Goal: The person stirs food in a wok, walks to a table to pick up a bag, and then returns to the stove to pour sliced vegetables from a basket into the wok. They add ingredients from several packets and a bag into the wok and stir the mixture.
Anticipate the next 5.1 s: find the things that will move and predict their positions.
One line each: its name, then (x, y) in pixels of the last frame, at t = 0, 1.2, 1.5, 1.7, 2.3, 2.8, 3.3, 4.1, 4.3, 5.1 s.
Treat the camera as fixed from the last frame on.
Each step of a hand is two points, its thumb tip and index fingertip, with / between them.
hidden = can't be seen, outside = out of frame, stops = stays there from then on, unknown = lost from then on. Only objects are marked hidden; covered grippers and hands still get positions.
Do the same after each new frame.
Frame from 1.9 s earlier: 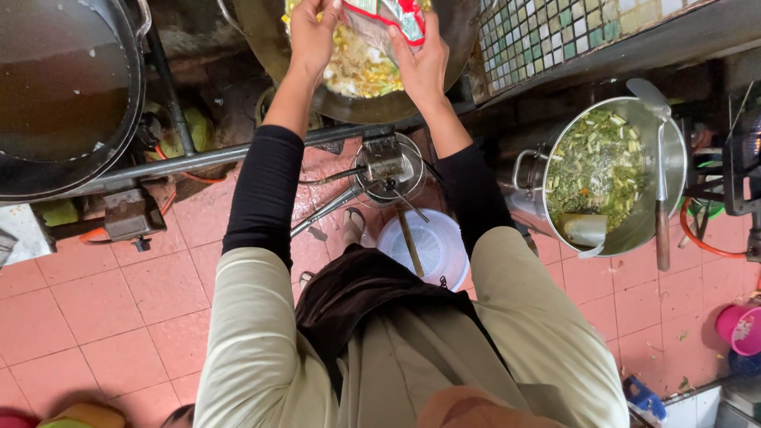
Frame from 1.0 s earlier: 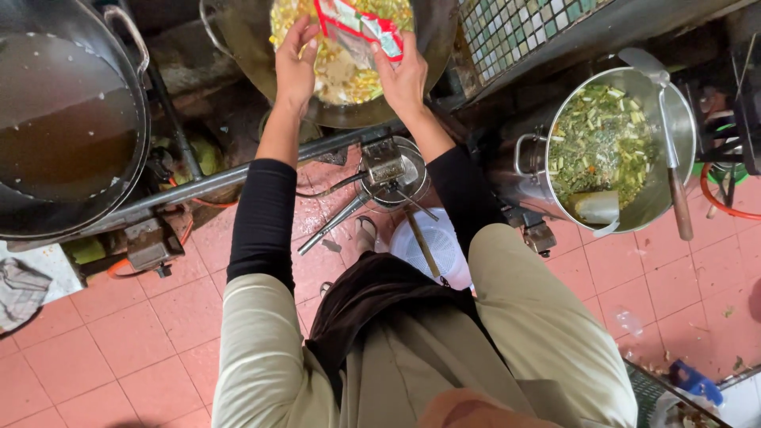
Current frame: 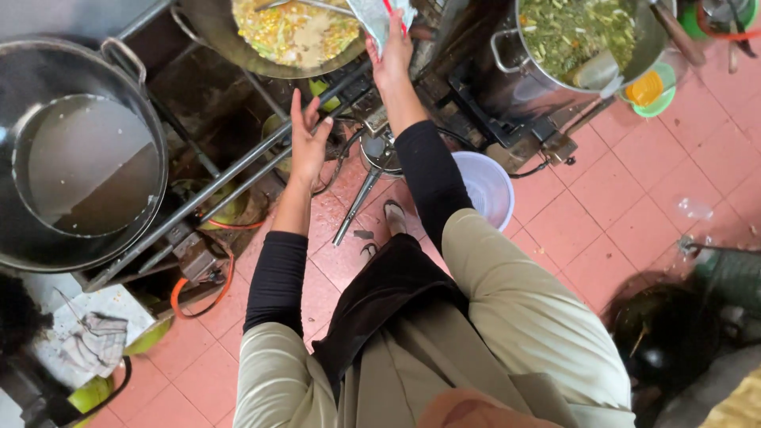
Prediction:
red-edged seasoning packet: (383, 15) (718, 405) outside outside outside outside outside hidden hidden hidden
white Sasa seasoning packet: hidden hidden hidden hidden outside outside (712, 344) (503, 225) (480, 184) outside
left hand: (329, 120)/(295, 90) (720, 394)/(726, 393) (755, 373)/(760, 366) outside outside outside (714, 358)/(719, 326) (528, 264)/(509, 254) (485, 213)/(467, 198) outside
right hand: (398, 9)/(386, 10) outside outside outside outside outside outside (530, 243)/(502, 237) (510, 196)/(485, 191) outside

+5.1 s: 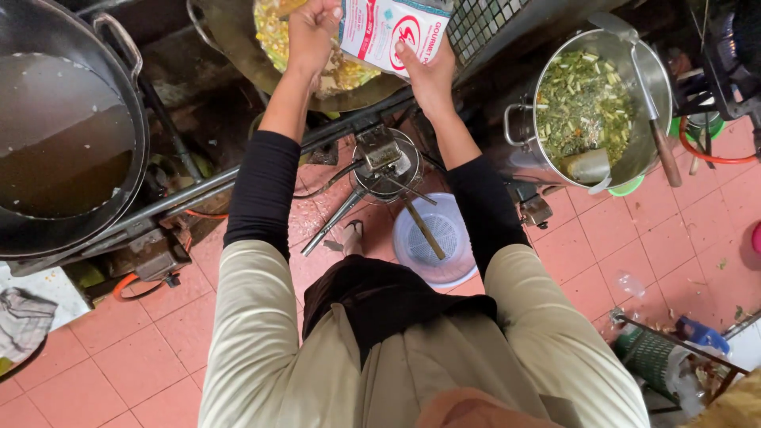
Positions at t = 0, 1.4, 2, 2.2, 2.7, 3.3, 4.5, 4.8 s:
white Sasa seasoning packet: (391, 33) (359, 32) (353, 39) (353, 38) (366, 45) (383, 44) (409, 41) (502, 125)
left hand: (341, 11)/(346, 9) (339, 35)/(336, 26) (318, 18)/(321, 22) (320, 18)/outside (352, 58)/(357, 50) (360, 45)/(374, 36) (400, 54)/(392, 36) (484, 141)/(491, 117)
right hand: (401, 43)/(413, 23) (360, 31)/(374, 10) (357, 42)/(371, 26) (360, 39)/(375, 32) (365, 57)/(378, 49) (383, 55)/(394, 39) (437, 122)/(450, 105) (497, 197)/(504, 189)

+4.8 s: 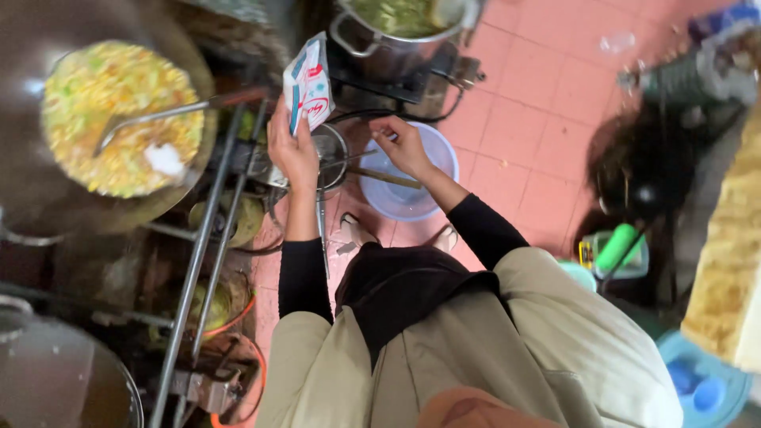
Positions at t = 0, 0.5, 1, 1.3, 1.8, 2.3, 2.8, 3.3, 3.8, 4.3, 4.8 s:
white Sasa seasoning packet: (308, 83) (578, 201) outside outside outside outside stops
yellow and green seasoning pouch: hidden hidden hidden hidden outside outside outside (586, 261) (461, 208) (346, 130) (170, 96)
left hand: (302, 115)/(282, 95) (562, 204)/(571, 186) (650, 184)/(650, 177) (726, 124)/(734, 113) outside outside (720, 168)/(726, 144) (595, 269)/(564, 252) (493, 218)/(479, 211) (384, 173)/(340, 163) (115, 122)/(110, 115)
right hand: (376, 134)/(374, 122) (626, 199)/(636, 184) outside outside outside outside outside (603, 227)/(604, 224) (493, 158)/(485, 153) (387, 132)/(360, 120) (193, 101)/(191, 76)

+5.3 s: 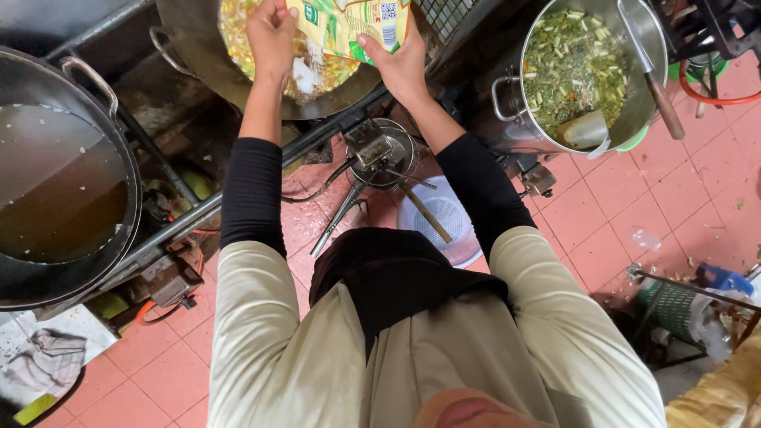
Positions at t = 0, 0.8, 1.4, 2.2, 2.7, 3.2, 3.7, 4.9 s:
yellow and green seasoning pouch: (351, 24) (340, 21) (367, 22) (653, 297) (677, 396) outside outside outside
left hand: (295, 10)/(296, 12) (300, 64)/(303, 67) (373, 117)/(368, 109) (644, 316)/(644, 292) (674, 387)/(673, 383) (627, 367)/(612, 364) (727, 399)/(716, 385) (732, 397)/(759, 367)
right hand: (361, 37)/(376, 9) (353, 28)/(364, 10) (382, 31)/(390, 20) (651, 323)/(635, 303) (663, 417)/(670, 414) outside outside outside

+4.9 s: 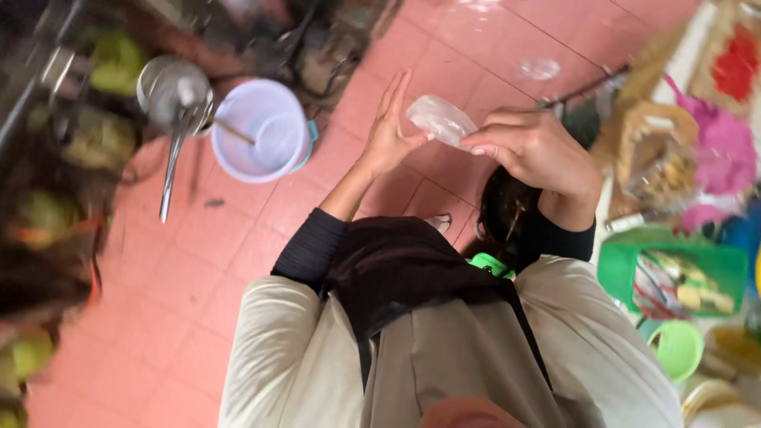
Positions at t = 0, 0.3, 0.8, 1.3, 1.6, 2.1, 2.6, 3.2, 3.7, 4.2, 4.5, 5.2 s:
clear plastic bag: (441, 120) (203, 157) outside outside outside outside outside (412, 82) (471, 58) outside (610, 0) outside
left hand: (428, 139)/(411, 79) (230, 182)/(225, 171) (20, 119)/outside outside outside outside outside (384, 94)/(393, 83) (445, 84)/(459, 72) outside outside outside
right hand: (478, 156)/(471, 145) (206, 132)/(187, 89) (97, 101)/(93, 106) outside outside outside outside (418, 146)/(416, 144) (453, 81)/(469, 72) outside (611, 33)/(610, 33) (656, 18)/(654, 19)

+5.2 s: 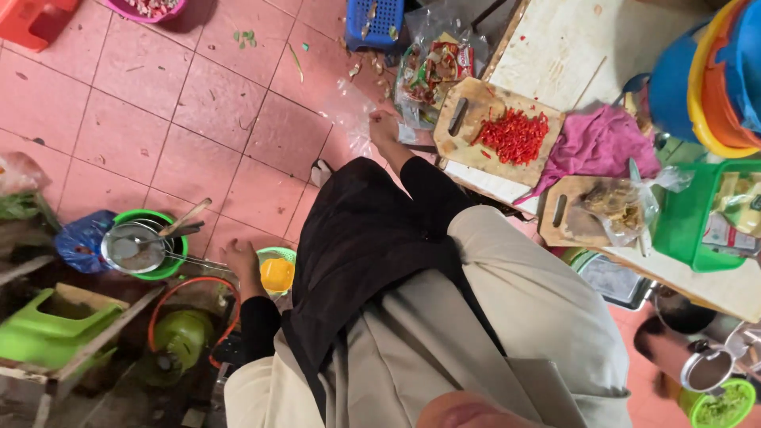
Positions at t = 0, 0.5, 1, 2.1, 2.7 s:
clear plastic bag: (350, 113) (435, 25) outside hidden hidden
left hand: (248, 237)/(234, 236) (248, 164)/(236, 157) outside outside outside
right hand: (370, 117)/(369, 115) (435, 53)/(434, 50) outside outside outside

